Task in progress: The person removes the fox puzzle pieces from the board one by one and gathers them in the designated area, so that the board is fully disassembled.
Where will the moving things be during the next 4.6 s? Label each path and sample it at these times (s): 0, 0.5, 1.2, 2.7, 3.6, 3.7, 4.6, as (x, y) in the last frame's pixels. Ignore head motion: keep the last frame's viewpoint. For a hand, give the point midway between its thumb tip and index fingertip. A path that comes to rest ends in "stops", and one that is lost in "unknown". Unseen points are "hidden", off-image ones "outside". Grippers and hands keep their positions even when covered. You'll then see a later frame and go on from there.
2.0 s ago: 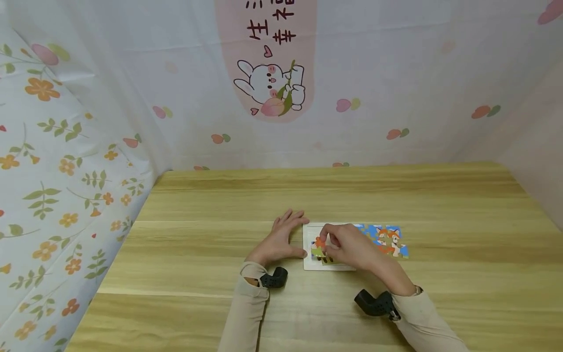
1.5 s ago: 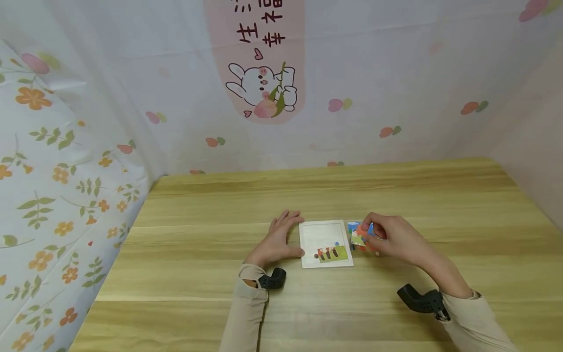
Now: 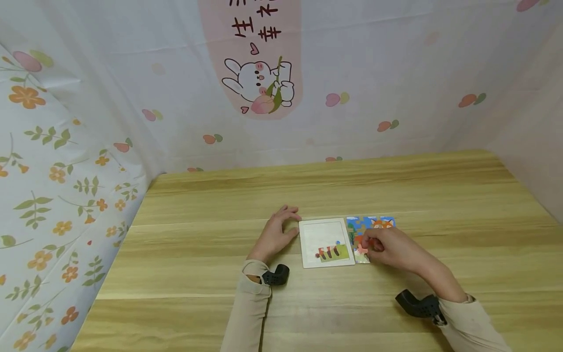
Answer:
right hand: (371, 252) (369, 253) (371, 254) (370, 255) (342, 251) (339, 251) (345, 249)

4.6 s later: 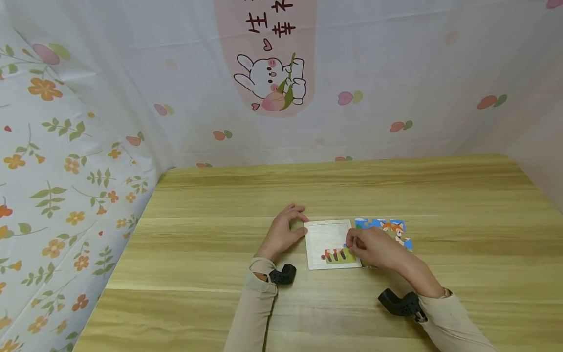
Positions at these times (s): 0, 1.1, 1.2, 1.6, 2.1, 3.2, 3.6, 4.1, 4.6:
fox legs puzzle piece: (333, 255) (333, 256) (333, 256) (332, 256) (333, 256) (333, 259) (330, 260) (330, 260) (362, 245)
right hand: (353, 250) (344, 253) (344, 253) (345, 253) (346, 253) (343, 259) (341, 262) (340, 263) (371, 249)

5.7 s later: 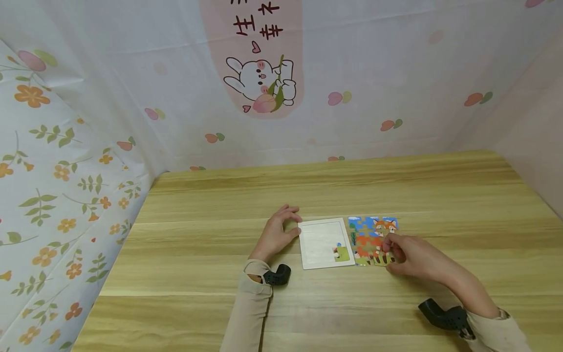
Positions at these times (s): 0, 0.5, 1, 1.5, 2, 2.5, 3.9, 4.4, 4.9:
green grass corner puzzle piece: (341, 253) (341, 253) (341, 253) (341, 253) (341, 253) (340, 252) (345, 244) (388, 239) (406, 256)
right hand: (390, 262) (390, 263) (390, 261) (357, 254) (344, 257) (344, 255) (350, 247) (390, 242) (410, 258)

